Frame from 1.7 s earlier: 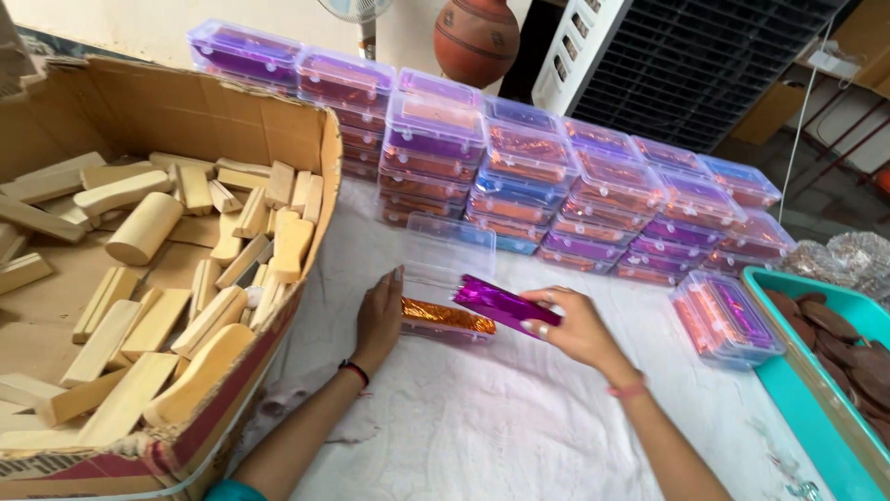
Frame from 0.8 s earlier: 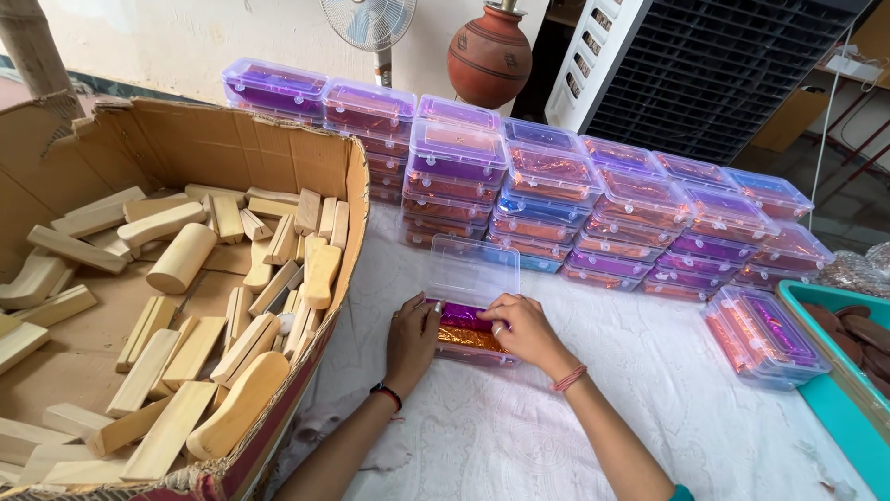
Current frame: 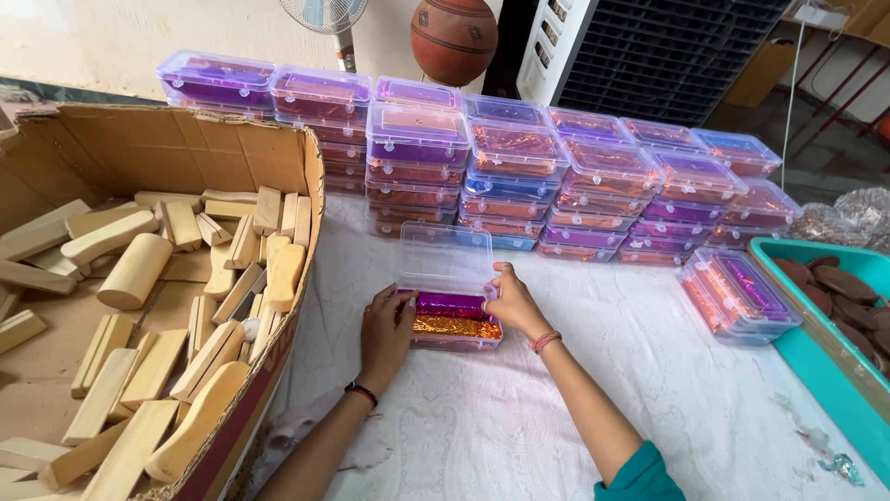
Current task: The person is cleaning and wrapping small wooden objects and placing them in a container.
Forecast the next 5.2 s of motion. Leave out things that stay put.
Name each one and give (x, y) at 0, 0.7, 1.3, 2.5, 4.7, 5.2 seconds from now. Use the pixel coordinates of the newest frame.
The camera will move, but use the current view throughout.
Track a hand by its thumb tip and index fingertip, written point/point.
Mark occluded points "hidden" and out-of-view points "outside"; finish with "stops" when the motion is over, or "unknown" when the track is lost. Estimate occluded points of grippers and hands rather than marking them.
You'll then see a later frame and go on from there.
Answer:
clear plastic lidded box: (449, 303) (446, 319) (442, 319) (512, 322) (768, 153) (746, 169)
purple foil-wrapped piece: (451, 305) (451, 305) (441, 305) (517, 307) (774, 147) (750, 164)
left hand: (409, 306)/(414, 296) (376, 285)/(381, 275) (412, 306)/(391, 278) (491, 373)/(462, 306) unknown
right hand: (486, 306)/(496, 269) (523, 268)/(502, 279) (466, 356)/(475, 315) (534, 358)/(531, 313) (773, 183)/(773, 160) (758, 216)/(773, 187)

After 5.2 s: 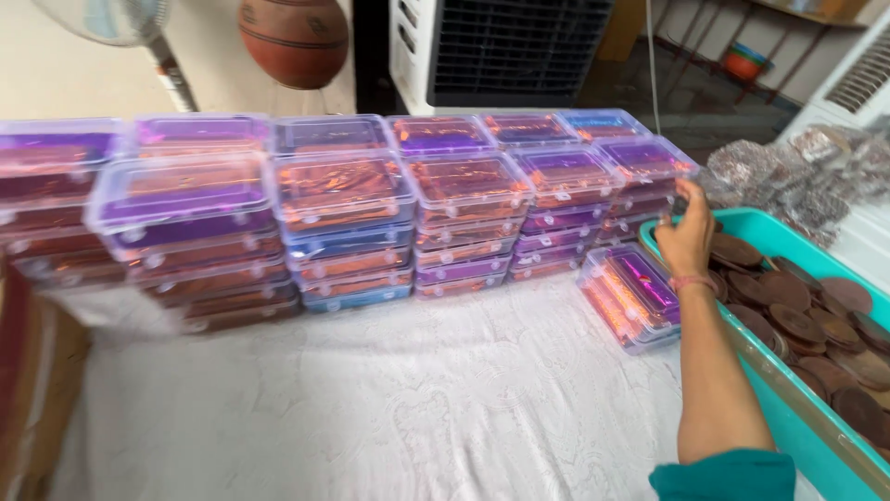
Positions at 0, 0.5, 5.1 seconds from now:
right hand: (666, 216)/(678, 181) (324, 436)/(292, 413) unknown

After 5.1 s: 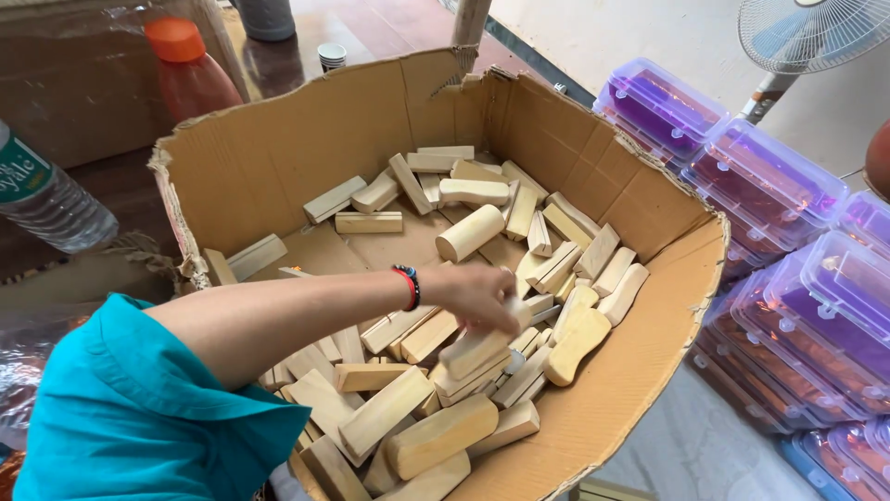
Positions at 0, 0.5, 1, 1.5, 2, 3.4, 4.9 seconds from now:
rounded wooden handle: (480, 348) (464, 396) (536, 447) outside outside outside outside
curved wooden handle: (442, 436) (426, 427) (553, 467) outside (605, 453) (612, 459) (612, 459)
left hand: (514, 332)/(498, 313) (467, 434)/(483, 388) (443, 392)/(462, 388) outside outside/(650, 490) outside outside

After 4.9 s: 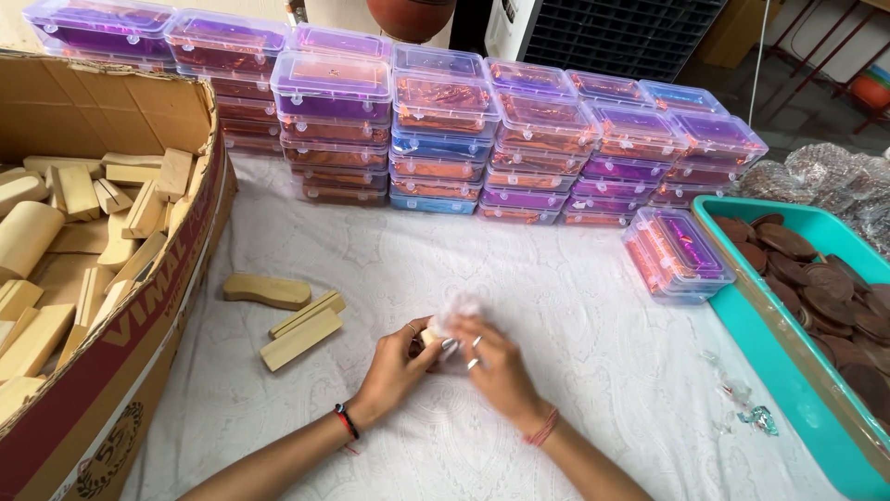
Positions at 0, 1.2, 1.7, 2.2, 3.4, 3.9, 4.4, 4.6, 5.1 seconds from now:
white wiping cloth: (459, 317) (466, 309) (486, 308) (502, 335) (453, 322) (457, 330) (479, 309) (478, 307) (473, 315)
rounded wooden handle: (437, 335) (445, 334) (453, 331) (457, 331) (461, 327) (446, 334) (447, 339) stops
left hand: (440, 343)/(437, 318) (440, 358)/(438, 329) (438, 343)/(419, 312) (440, 347)/(433, 327) (441, 350)/(433, 307) (436, 351)/(439, 314) (435, 356)/(434, 307) (440, 354)/(443, 325) (439, 354)/(447, 326)
right hand: (465, 344)/(450, 326) (472, 331)/(460, 317) (484, 333)/(476, 321) (508, 321)/(494, 307) (465, 355)/(443, 345) (469, 345)/(450, 327) (479, 334)/(463, 313) (479, 344)/(455, 325) (469, 349)/(454, 330)

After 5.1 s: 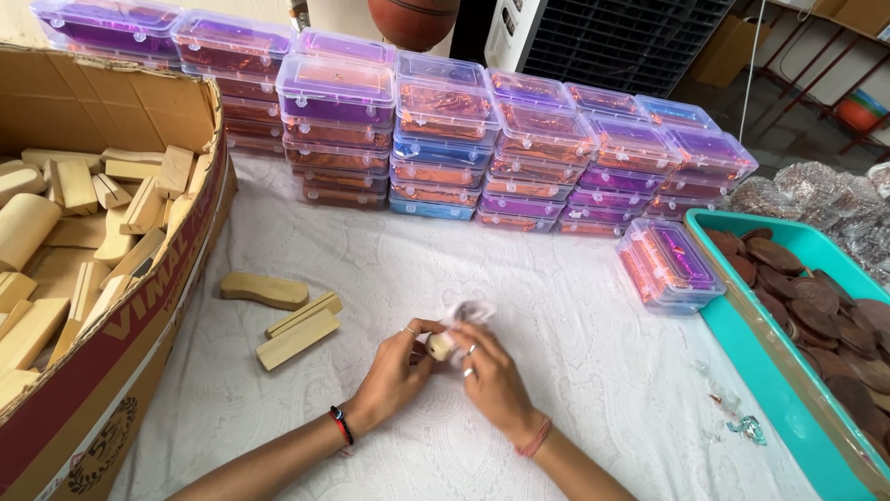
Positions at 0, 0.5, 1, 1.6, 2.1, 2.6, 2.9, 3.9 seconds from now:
white wiping cloth: (467, 319) (447, 322) (449, 326) (480, 309) (477, 305) (468, 333) (481, 319) (467, 311)
rounded wooden handle: (444, 344) (449, 326) (466, 322) (463, 332) (458, 339) (448, 334) (456, 333) (435, 326)
left hand: (434, 356)/(442, 329) (429, 353)/(426, 315) (431, 354)/(429, 317) (452, 353)/(443, 318) (454, 360)/(441, 299) (447, 354)/(433, 298) (449, 354)/(434, 297) (439, 336)/(439, 321)
right hand: (463, 352)/(448, 333) (448, 359)/(433, 344) (468, 340)/(454, 328) (487, 330)/(485, 323) (484, 347)/(465, 318) (469, 345)/(468, 330) (491, 331)/(477, 316) (472, 345)/(447, 319)

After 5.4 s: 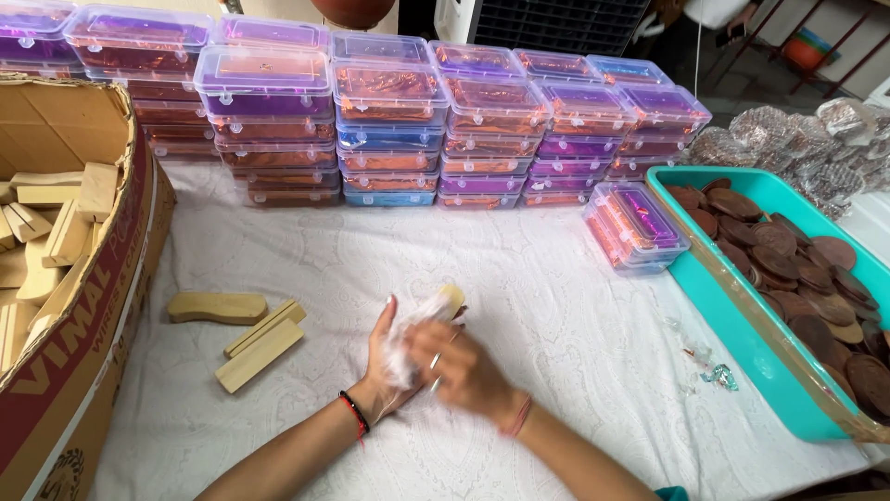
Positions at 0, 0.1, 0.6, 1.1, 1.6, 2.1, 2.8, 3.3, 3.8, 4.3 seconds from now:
white wiping cloth: (412, 338) (442, 307) (437, 315) (462, 307) (443, 331) (448, 319) (469, 309) (432, 317) (457, 299) (428, 327)
rounded wooden handle: (434, 317) (423, 341) (422, 340) (452, 344) (439, 335) (426, 339) (458, 339) (435, 308) (432, 335) (425, 302)
left hand: (385, 301)/(444, 317) (396, 303)/(443, 317) (401, 303)/(438, 304) (443, 330)/(452, 322) (424, 324)/(445, 315) (418, 319)/(441, 326) (451, 340)/(465, 337) (408, 321)/(439, 331) (416, 321)/(442, 337) (408, 312)/(440, 322)
right hand: (423, 359)/(409, 338) (438, 345)/(424, 322) (439, 336)/(433, 325) (477, 306)/(480, 293) (442, 347)/(426, 334) (440, 334)/(429, 307) (481, 293)/(463, 291) (422, 360)/(406, 339) (443, 342)/(431, 318) (407, 371)/(405, 333)

